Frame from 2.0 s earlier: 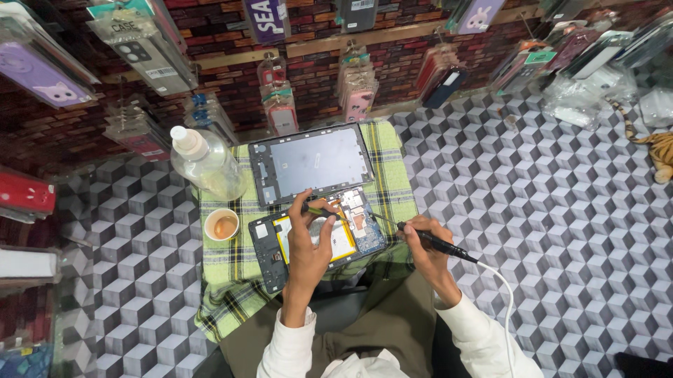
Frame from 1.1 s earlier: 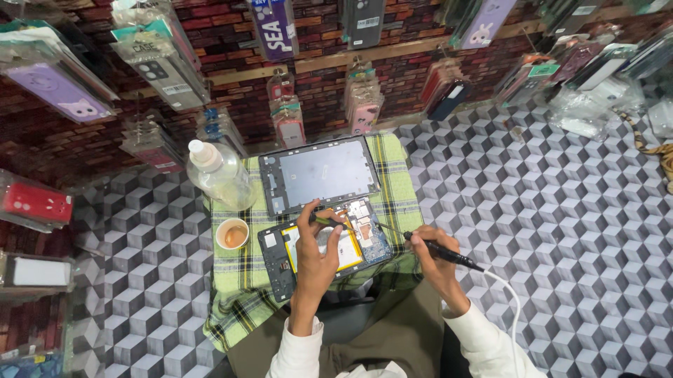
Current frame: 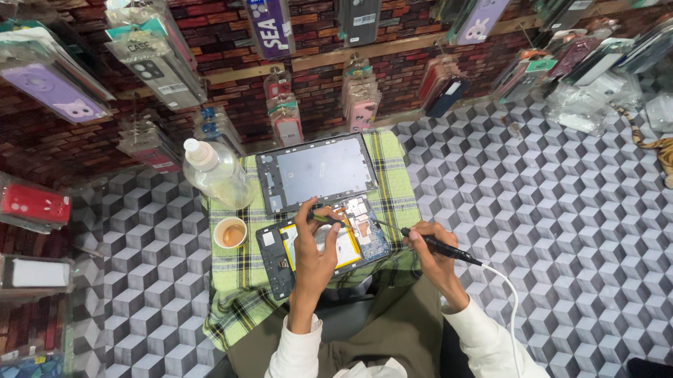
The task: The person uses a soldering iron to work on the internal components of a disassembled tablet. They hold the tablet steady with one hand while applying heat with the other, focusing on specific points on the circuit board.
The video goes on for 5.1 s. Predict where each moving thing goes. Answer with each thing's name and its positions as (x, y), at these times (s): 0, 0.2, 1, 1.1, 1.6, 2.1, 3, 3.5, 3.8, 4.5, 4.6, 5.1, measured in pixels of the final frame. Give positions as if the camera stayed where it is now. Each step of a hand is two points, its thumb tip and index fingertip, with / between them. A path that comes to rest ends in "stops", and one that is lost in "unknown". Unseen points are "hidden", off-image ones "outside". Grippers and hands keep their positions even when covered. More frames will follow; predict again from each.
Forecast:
black soldering iron with white cord: (437, 246) (437, 246) (441, 243) (441, 243) (441, 242) (450, 239) (449, 240) (448, 240) (448, 241) (454, 237) stops
right hand: (413, 233)/(414, 235) (413, 233)/(413, 237) (417, 230)/(419, 237) (416, 230)/(418, 237) (416, 229)/(419, 233) (423, 227)/(427, 237) (423, 230)/(427, 238) (422, 231)/(426, 240) (422, 230)/(427, 240) (427, 229)/(432, 239) stops

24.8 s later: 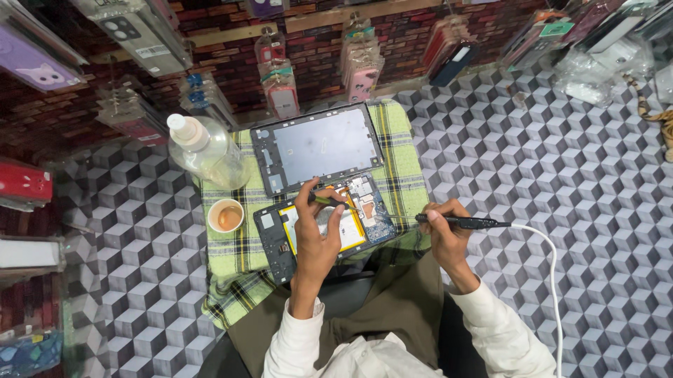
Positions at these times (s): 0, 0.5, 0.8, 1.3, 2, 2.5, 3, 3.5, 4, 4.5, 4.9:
black soldering iron with white cord: (460, 222) (445, 228) (441, 230) (440, 231) (442, 230) (444, 230) (451, 223) (437, 217) (438, 217) (436, 223) (431, 229)
right hand: (431, 212)/(435, 219) (413, 218)/(413, 223) (412, 218)/(413, 225) (410, 218)/(411, 225) (412, 217)/(414, 227) (414, 216)/(416, 227) (420, 212)/(423, 222) (409, 204)/(410, 211) (408, 204)/(411, 214) (406, 208)/(411, 217) (403, 213)/(407, 220)

